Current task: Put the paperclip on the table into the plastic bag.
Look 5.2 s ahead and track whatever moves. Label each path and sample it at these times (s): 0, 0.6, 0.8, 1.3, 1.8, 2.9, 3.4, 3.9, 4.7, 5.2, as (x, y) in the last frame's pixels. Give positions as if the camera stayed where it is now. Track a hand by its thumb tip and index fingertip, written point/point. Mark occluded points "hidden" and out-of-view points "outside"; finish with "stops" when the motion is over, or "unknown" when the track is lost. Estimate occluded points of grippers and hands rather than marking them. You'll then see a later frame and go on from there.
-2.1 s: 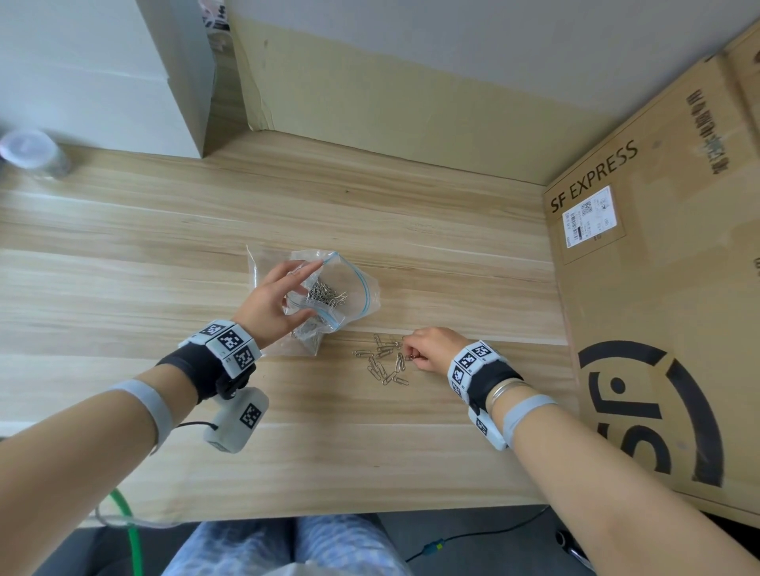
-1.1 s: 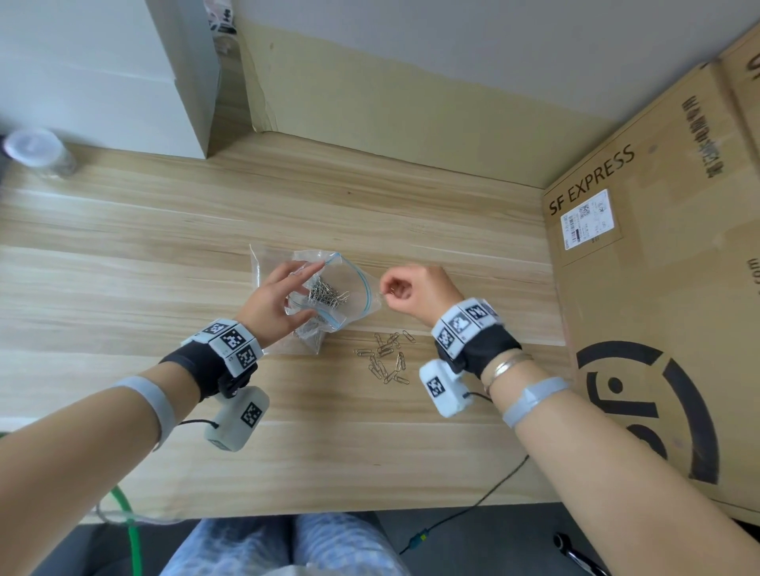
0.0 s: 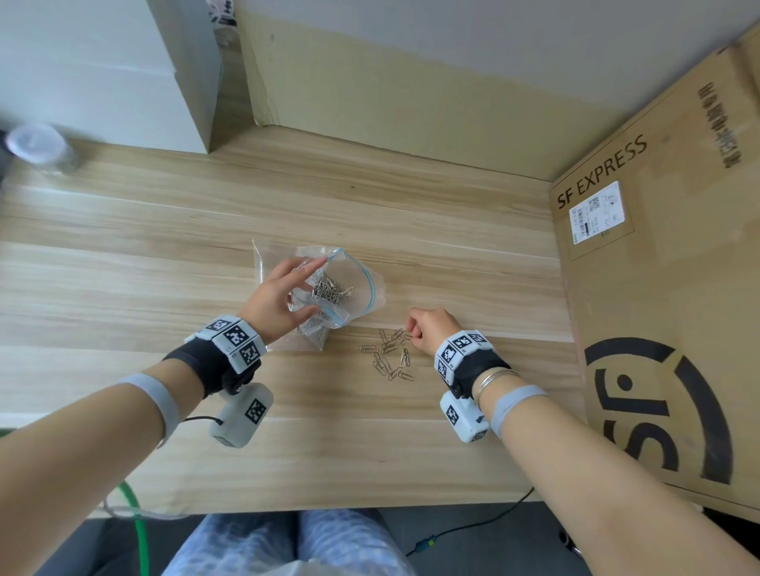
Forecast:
right hand: (415, 337)/(409, 332) (405, 333)/(402, 334) (406, 334)/(401, 329) (406, 337)/(402, 337) (351, 284)/(347, 280) (408, 353)/(405, 354) (396, 341)/(391, 337) (398, 342)/(397, 344) (390, 318)/(402, 320) (402, 377)/(406, 344)

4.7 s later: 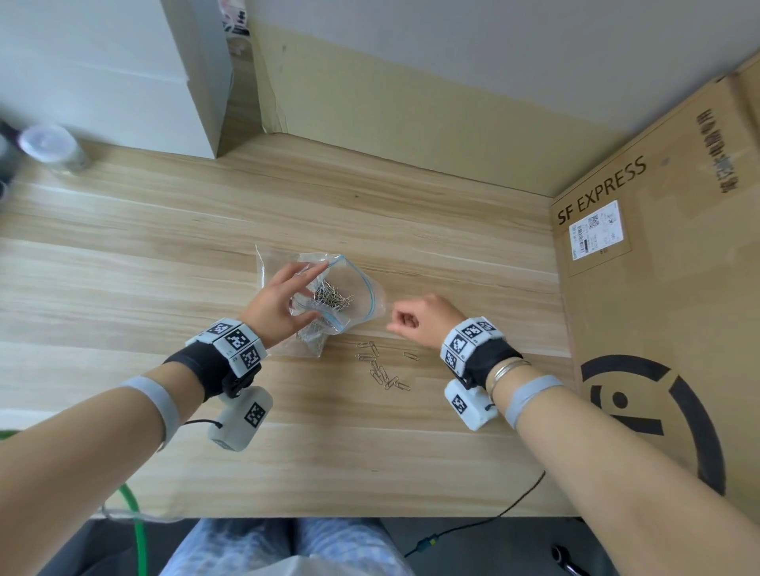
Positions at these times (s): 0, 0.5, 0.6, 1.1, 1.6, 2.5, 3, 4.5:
bunch of metal paperclips: (381, 368) (381, 368) (381, 368) (378, 367) (378, 359) (373, 357) (370, 357) (321, 290)
left hand: (317, 313)/(324, 261) (318, 314)/(323, 262) (318, 314)/(323, 262) (318, 314)/(323, 261) (316, 315)/(322, 263) (320, 316)/(327, 265) (318, 316)/(324, 263) (299, 305)/(304, 255)
right hand: (388, 328)/(401, 330) (398, 387)/(404, 354) (401, 378)/(406, 347) (379, 379)/(371, 357) (381, 376)/(384, 342) (390, 365)/(384, 366) (378, 360)/(366, 345) (360, 259)/(356, 263)

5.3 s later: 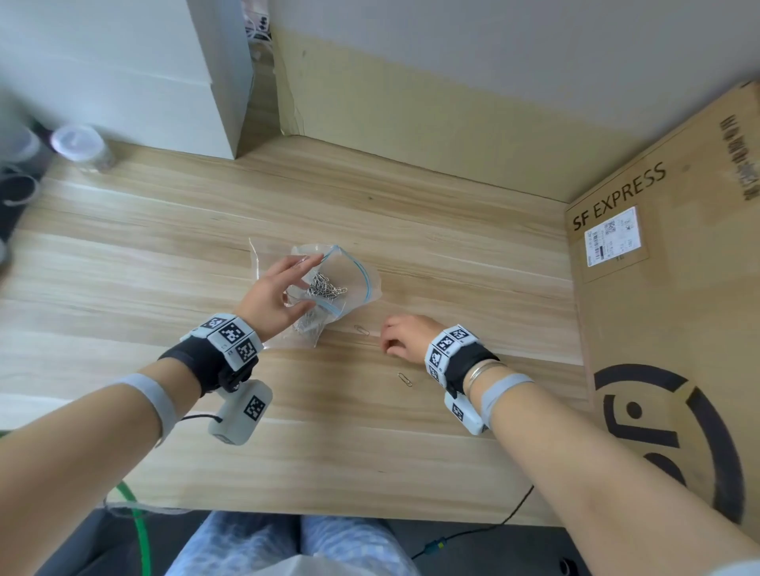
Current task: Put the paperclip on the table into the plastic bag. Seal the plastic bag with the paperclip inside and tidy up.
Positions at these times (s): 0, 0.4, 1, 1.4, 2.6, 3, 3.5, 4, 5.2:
clear zip plastic bag: (321, 290) (334, 300) (343, 304) (342, 303) (329, 301) (329, 301) (327, 304) (330, 304) (393, 277)
bunch of metal paperclips: (324, 287) (339, 298) (349, 303) (347, 300) (337, 296) (335, 296) (333, 296) (336, 298) (382, 295)
left hand: (313, 302)/(320, 254) (330, 312)/(341, 262) (339, 315)/(351, 268) (335, 311)/(345, 264) (309, 308)/(317, 258) (308, 310)/(313, 259) (320, 315)/(326, 262) (317, 314)/(319, 261) (367, 264)/(369, 237)
right hand: (389, 348)/(386, 350) (384, 338)/(349, 330) (425, 351)/(402, 359) (407, 384)/(415, 364) (398, 339)/(390, 336) (398, 342)/(402, 344) (345, 298)/(343, 295) (360, 273)/(354, 266) (451, 248)/(413, 249)

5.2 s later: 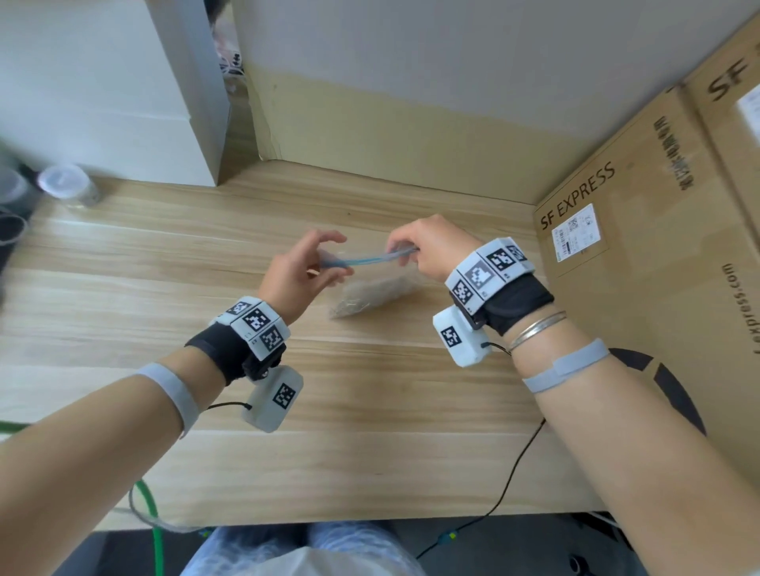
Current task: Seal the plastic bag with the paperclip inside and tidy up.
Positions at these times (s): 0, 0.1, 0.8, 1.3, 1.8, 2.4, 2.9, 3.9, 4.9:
clear zip plastic bag: (370, 283) (377, 283) (375, 294) (372, 294) (370, 296) (376, 296) (386, 291) (391, 285) (382, 309)
bunch of metal paperclips: (362, 300) (369, 297) (372, 315) (369, 314) (367, 313) (373, 313) (380, 313) (381, 312) (380, 318)
left hand: (346, 272)/(345, 247) (356, 275)/(349, 256) (347, 267)/(343, 259) (351, 261)/(349, 257) (356, 256)/(348, 261) (370, 256)/(360, 257) (366, 250)/(354, 255) (365, 249)/(350, 249) (365, 293)/(348, 277)
right hand: (422, 252)/(388, 256) (430, 256)/(397, 265) (360, 260)/(362, 257) (357, 258)/(359, 256) (358, 256)/(360, 262) (370, 258)/(377, 267) (421, 265)/(428, 273) (451, 260)/(466, 276) (448, 314)/(422, 300)

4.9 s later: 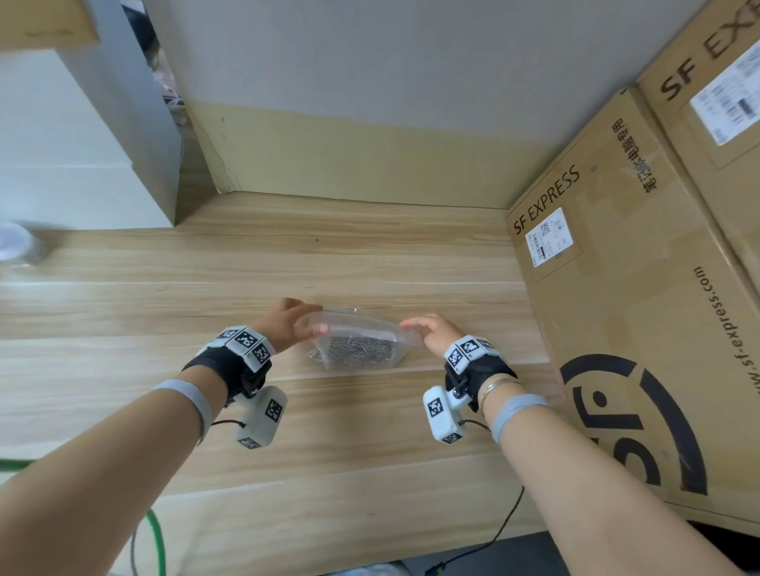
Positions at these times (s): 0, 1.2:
clear zip plastic bag: (359, 341) (364, 224)
bunch of metal paperclips: (357, 350) (362, 239)
left hand: (337, 330)/(321, 310) (338, 211)/(316, 198)
right hand: (428, 337)/(400, 325) (394, 220)/(395, 228)

